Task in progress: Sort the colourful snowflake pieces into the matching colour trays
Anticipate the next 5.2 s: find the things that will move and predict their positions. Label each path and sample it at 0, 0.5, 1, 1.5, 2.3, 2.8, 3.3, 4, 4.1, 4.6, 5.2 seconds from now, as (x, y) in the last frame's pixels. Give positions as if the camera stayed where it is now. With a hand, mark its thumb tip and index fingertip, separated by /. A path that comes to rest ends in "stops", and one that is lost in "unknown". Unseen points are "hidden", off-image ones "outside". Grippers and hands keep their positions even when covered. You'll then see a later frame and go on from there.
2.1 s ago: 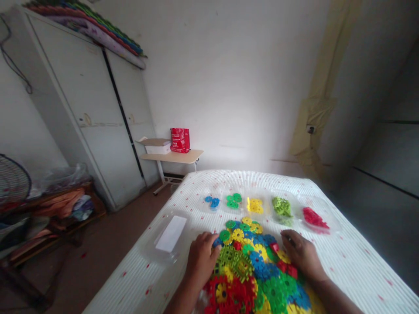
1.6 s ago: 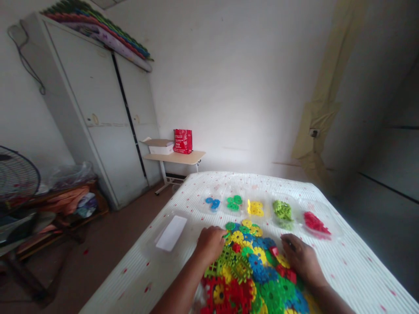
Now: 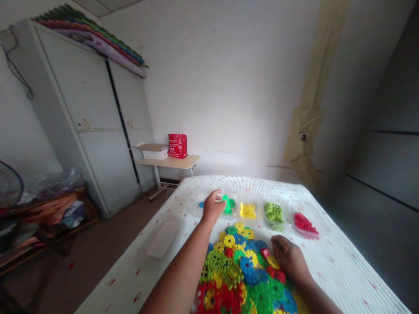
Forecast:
green round snowflake piece: (225, 201) (228, 210) (228, 210) (228, 210) hidden hidden hidden hidden hidden hidden hidden
blue round snowflake piece: (261, 246) (261, 246) (258, 246) (259, 242) (208, 208) stops
left hand: (223, 204)/(223, 195) (209, 238)/(216, 236) (208, 246)/(215, 246) (208, 246)/(214, 247) (207, 247)/(214, 245) (217, 263)/(217, 251) (210, 244)/(206, 247) (210, 241)/(213, 239) (210, 241)/(213, 238) (211, 241)/(216, 239) (217, 245)/(223, 244)
right hand: (273, 243)/(270, 245) (269, 239)/(268, 243) (260, 246)/(261, 243) (264, 244)/(264, 243) (236, 217)/(235, 219) (277, 245)/(276, 247) (235, 280)/(237, 263) (225, 296)/(225, 265) (224, 300)/(225, 274) (234, 273)/(225, 252) (234, 276)/(219, 256)

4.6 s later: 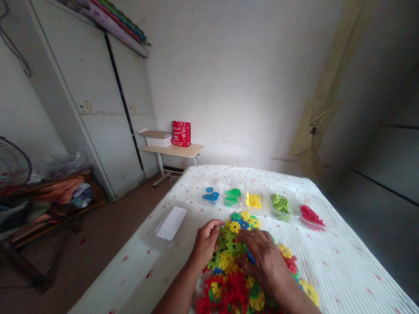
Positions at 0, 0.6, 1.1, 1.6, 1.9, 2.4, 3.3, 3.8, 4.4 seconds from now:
lime green square lattice piece: (228, 241) (229, 247) (234, 244) (261, 225) (286, 201) (280, 202) hidden hidden hidden
left hand: (219, 227)/(223, 225) (226, 231)/(231, 230) (232, 242)/(233, 233) (227, 233)/(227, 225) (227, 234)/(227, 228) (217, 228)/(220, 226) (236, 306)/(243, 259) (241, 261)/(237, 225) (221, 245)/(227, 244)
right hand: (243, 257)/(234, 238) (243, 260)/(228, 241) (243, 258)/(231, 238) (266, 234)/(260, 219) (288, 206)/(292, 198) (290, 212)/(292, 212) outside/(260, 272) (275, 263)/(269, 248) (253, 277)/(256, 260)

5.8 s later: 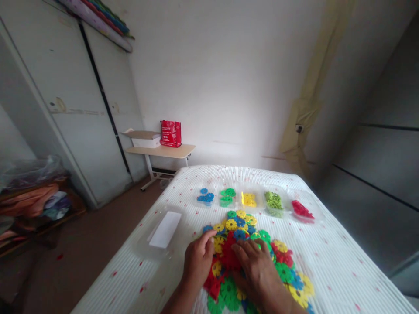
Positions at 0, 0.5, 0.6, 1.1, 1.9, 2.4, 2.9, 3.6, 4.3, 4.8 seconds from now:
red toothed piece: (229, 249) (251, 237) (277, 222) (305, 192) (301, 205) stops
red toothed piece: hidden (230, 247) (230, 247) (230, 247) (230, 247) (230, 247) (231, 247) (232, 246) (232, 247) (260, 226)
left hand: (210, 239)/(217, 233) (211, 238)/(215, 233) (212, 238)/(216, 234) (212, 238)/(215, 234) (210, 237)/(214, 233) (214, 244)/(220, 243) (211, 249)/(222, 246) (214, 249)/(225, 246) (217, 249)/(225, 247) (214, 243)/(221, 240)
right hand: (235, 267)/(230, 249) (257, 248)/(256, 229) (279, 231)/(280, 217) (305, 197)/(309, 195) (298, 216)/(294, 214) (238, 265)/(237, 244) (238, 264)/(236, 245) (239, 257)/(233, 238) (237, 258)/(234, 242) (266, 235)/(265, 223)

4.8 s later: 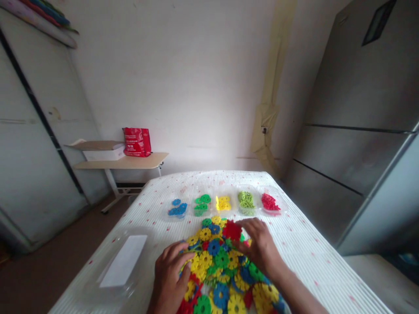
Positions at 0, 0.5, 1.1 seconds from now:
red toothed piece: (232, 231) (273, 202) (270, 201)
right hand: (238, 239)/(237, 226) (278, 202)/(282, 198) (274, 231)/(271, 231)

